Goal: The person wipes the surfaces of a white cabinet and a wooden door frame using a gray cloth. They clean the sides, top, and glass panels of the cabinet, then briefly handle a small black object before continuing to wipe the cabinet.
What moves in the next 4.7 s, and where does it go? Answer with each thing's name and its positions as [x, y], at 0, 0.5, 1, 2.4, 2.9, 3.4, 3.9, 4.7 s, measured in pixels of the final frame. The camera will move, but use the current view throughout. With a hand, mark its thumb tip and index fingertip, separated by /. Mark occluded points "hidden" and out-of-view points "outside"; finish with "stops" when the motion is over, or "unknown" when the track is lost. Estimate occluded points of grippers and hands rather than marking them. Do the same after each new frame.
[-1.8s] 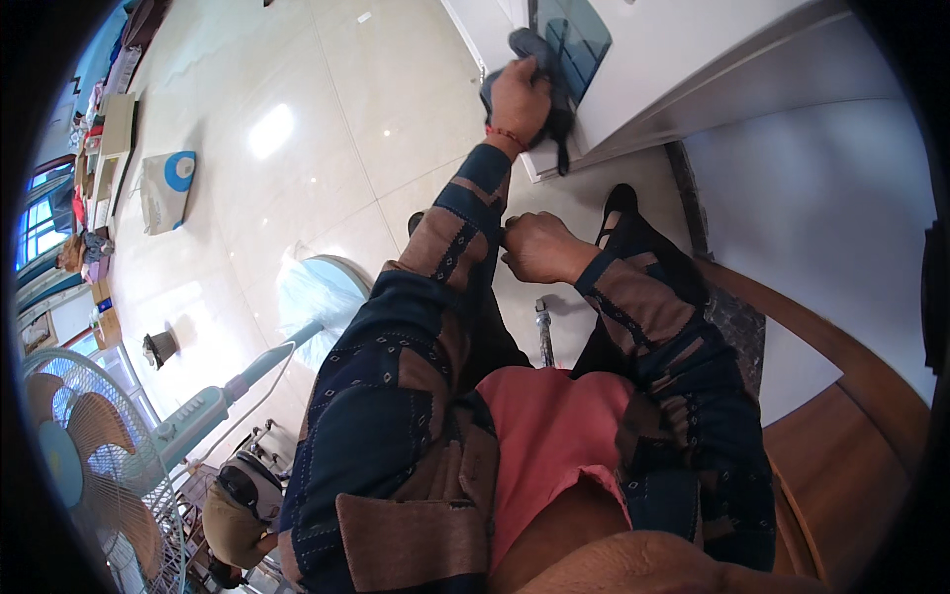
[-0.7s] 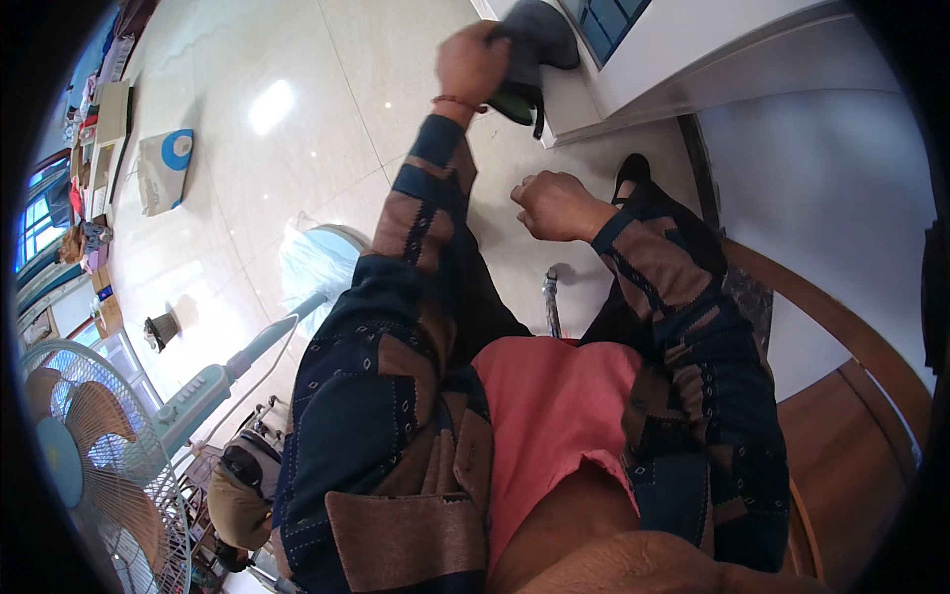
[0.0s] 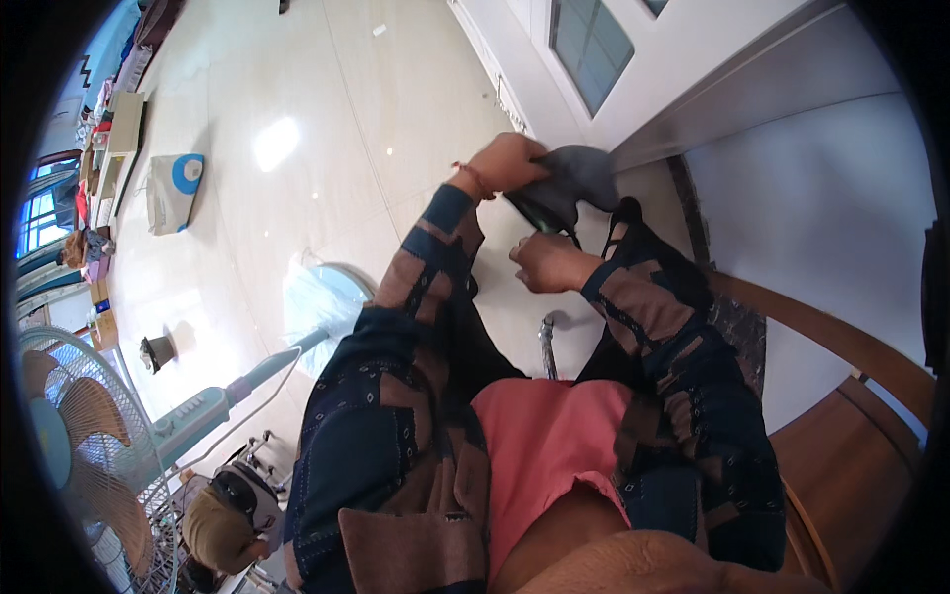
dark gray cleaning cloth: [566, 181] [582, 81] [580, 49] [587, 3] outside [564, 98] [541, 73] [461, 113]
left hand: [541, 175]/[548, 168] [595, 115]/[589, 91] [601, 83]/[589, 45] [607, 58]/[636, 19] [577, 27]/outside [572, 122]/[580, 96] [569, 89]/[552, 54] [428, 92]/[429, 77]
right hand: [525, 276]/[524, 266] [525, 270]/[524, 267] [515, 266]/[500, 256] [518, 260]/[522, 261] [524, 256]/[522, 254] [519, 257]/[513, 249] [526, 261]/[523, 257] [533, 168]/[536, 143]

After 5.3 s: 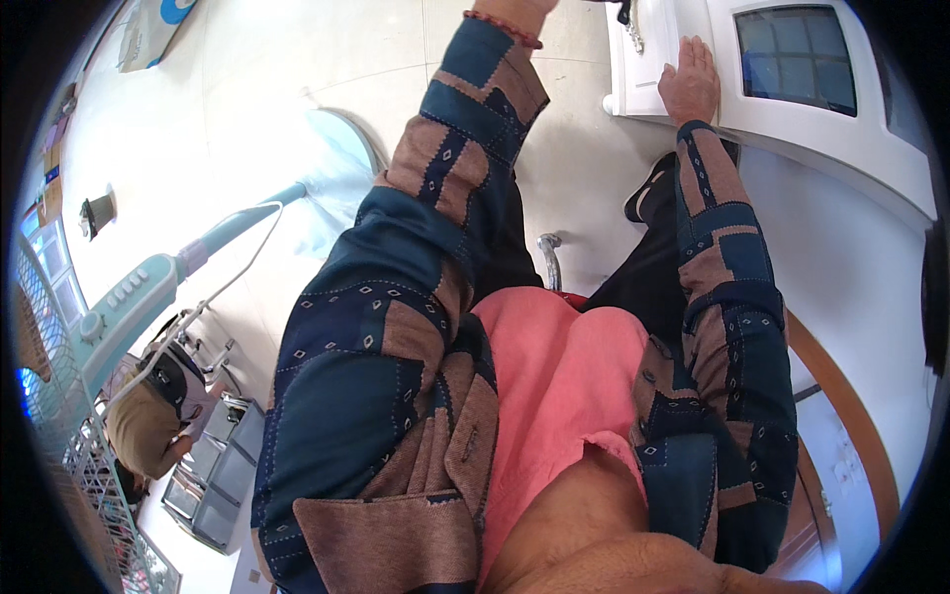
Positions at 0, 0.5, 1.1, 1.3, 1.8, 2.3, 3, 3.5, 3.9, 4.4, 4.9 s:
dark gray cleaning cloth: [617, 4] hidden hidden hidden outside outside hidden hidden [830, 20] [802, 12] hidden
right hand: [669, 62]/[684, 36] [676, 65]/[693, 41] [675, 67]/[691, 43] [672, 70]/[687, 45] [662, 73]/[673, 47] [660, 73]/[669, 48] [658, 76]/[668, 49] [658, 77]/[667, 50] [654, 74]/[666, 49] [645, 73]/[659, 54] [656, 74]/[664, 53]

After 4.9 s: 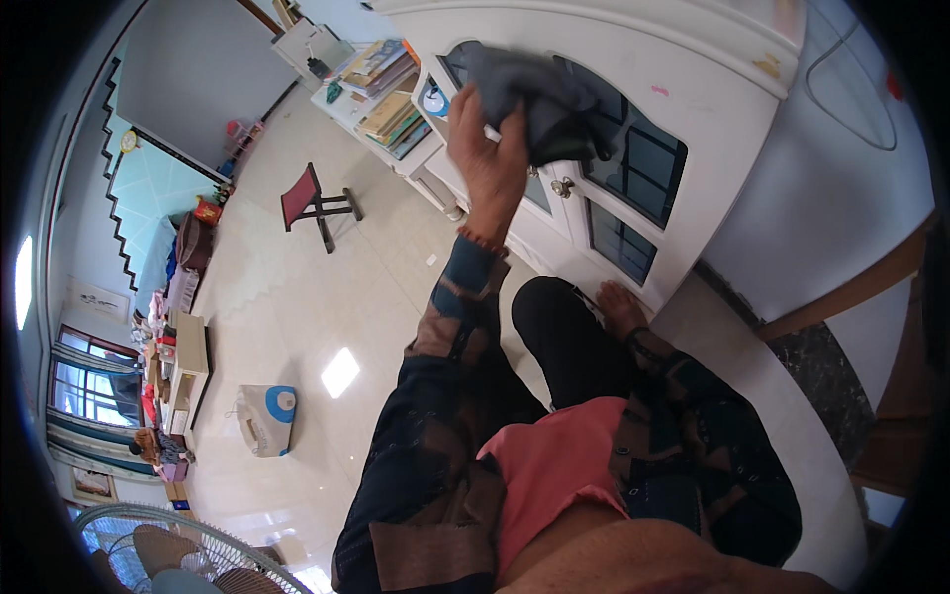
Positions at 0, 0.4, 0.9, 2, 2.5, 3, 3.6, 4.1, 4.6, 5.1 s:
dark gray cleaning cloth: [534, 104] [574, 172] [551, 130] [591, 206] [479, 51] [492, 49] [593, 84] [643, 2] [653, 10] [588, 245]
left hand: [518, 112]/[501, 91] [574, 183]/[568, 154] [568, 146]/[554, 111] [616, 232]/[627, 209] [494, 82]/[474, 38] [488, 54]/[471, 23] [609, 124]/[625, 75] [672, 53]/outside [689, 61]/[730, 9] [582, 265]/[592, 232]
right hand: [608, 311]/[598, 295] [603, 312]/[596, 294] [603, 309]/[597, 295] [606, 308]/[597, 292] [604, 311]/[596, 294] [606, 307]/[599, 293] [599, 307]/[593, 293] [599, 304]/[593, 292] [622, 320]/[619, 308] [631, 320]/[631, 301]

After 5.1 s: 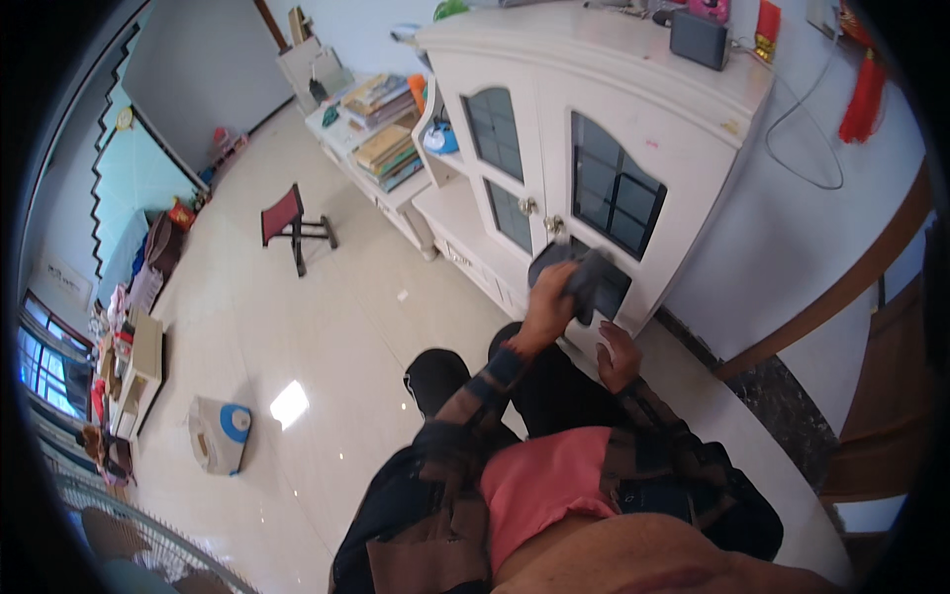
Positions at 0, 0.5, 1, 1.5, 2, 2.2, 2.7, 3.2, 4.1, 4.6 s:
dark gray cleaning cloth: [572, 276] [454, 346] [458, 349] [445, 287] [666, 37] [604, 16] [506, 3] [617, 37] [573, 41] [573, 41]
black and gray power bank: [698, 39] [698, 39] [699, 51] [725, 37] [744, 37] [747, 44] [750, 44] [740, 38] [738, 59] [737, 68]
left hand: [565, 294]/[576, 265] [432, 345]/[439, 326] [439, 346]/[447, 328] [431, 286]/[435, 266] [705, 76]/[717, 57] [619, 30]/[630, 19] [534, 11]/[539, 1] [646, 48]/[665, 43] [727, 24]/[701, 18] [691, 46]/[711, 29]
right hand: [604, 348]/[605, 331] [767, 82]/[789, 49] [680, 19]/[699, 5] [729, 41]/[758, 15] [748, 46]/[779, 20] [749, 50]/[780, 23] [748, 49]/[781, 23] [730, 40]/[762, 11] [743, 75]/[760, 60] [740, 77]/[755, 58]

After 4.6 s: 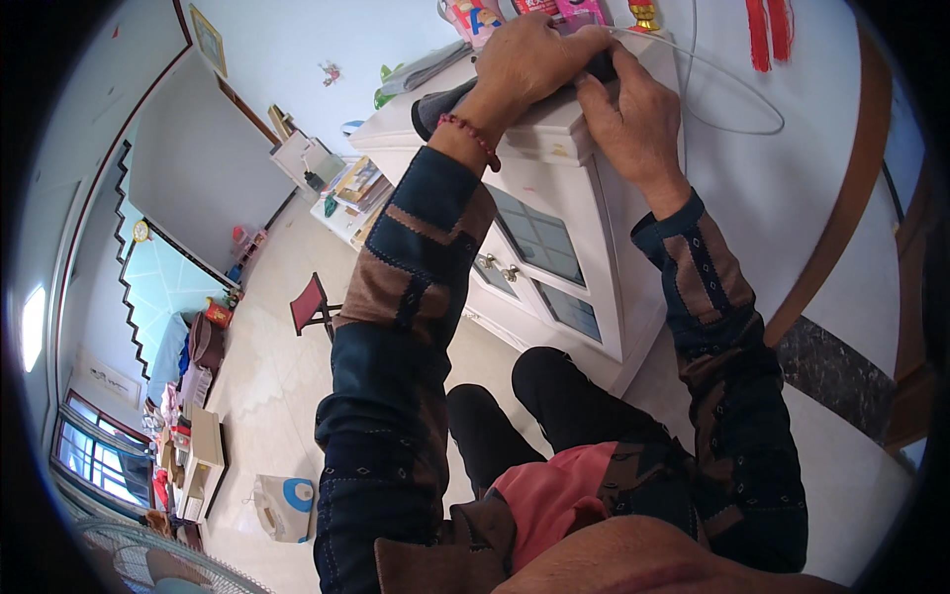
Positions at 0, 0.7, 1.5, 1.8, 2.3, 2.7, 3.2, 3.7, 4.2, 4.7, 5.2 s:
dark gray cleaning cloth: [460, 104] [460, 104] [460, 104] [460, 104] [460, 104] [460, 104] [460, 104] [460, 104] [460, 104] [439, 113] [449, 100]
black and gray power bank: [598, 65] [599, 54] [613, 41] [612, 25] [606, 16] [603, 18] [595, 17] [582, 50] [596, 53] [592, 56] [575, 54]
left hand: [563, 62]/[575, 33] [603, 55]/[550, 66] [640, 83]/[571, 48] [634, 93]/[572, 33] [624, 99]/[567, 28] [623, 103]/[565, 30] [609, 118]/[554, 50] [540, 91]/[522, 74] [549, 91]/[538, 71] [530, 98]/[509, 80] [456, 80]/[460, 66]
right hand: [586, 79]/[604, 46] [641, 75]/[640, 56] [632, 41]/[623, 46] [624, 39]/[619, 34] [609, 45]/[614, 17] [607, 52]/[613, 13] [606, 28]/[605, 20] [571, 19]/[588, 33] [578, 11]/[606, 43] [572, 10]/[598, 36] [480, 135]/[455, 85]

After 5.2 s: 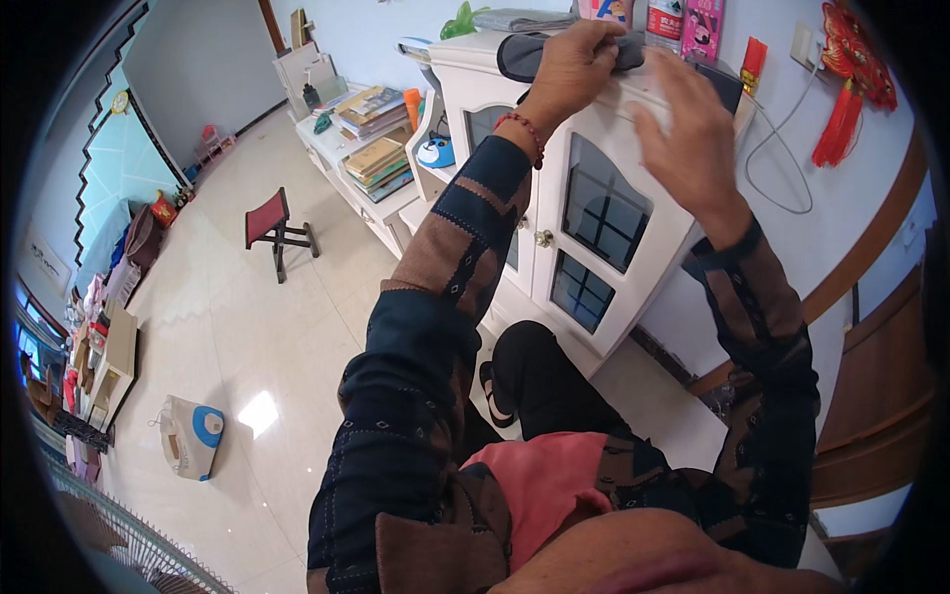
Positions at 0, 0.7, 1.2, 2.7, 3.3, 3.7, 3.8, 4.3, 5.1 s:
dark gray cleaning cloth: [564, 53] [551, 30] [507, 25] [450, 258] stops
light gray folded fabric: [522, 21] [522, 21] [522, 21] [522, 21] [522, 21] [522, 21] [523, 30] [531, 14] [573, 19]
left hand: [618, 43]/[622, 33] [483, 236]/[491, 230] [494, 294]/[494, 286] [426, 257]/[440, 244] [425, 260]/[440, 248] [421, 265]/[434, 251] stops
right hand: [645, 99]/[658, 51] [563, 37]/[567, 35] [511, 22]/[531, 24] outside [531, 18]/[514, 7] [524, 18]/[517, 8] [530, 19]/[530, 12] outside [604, 15]/[591, 12]

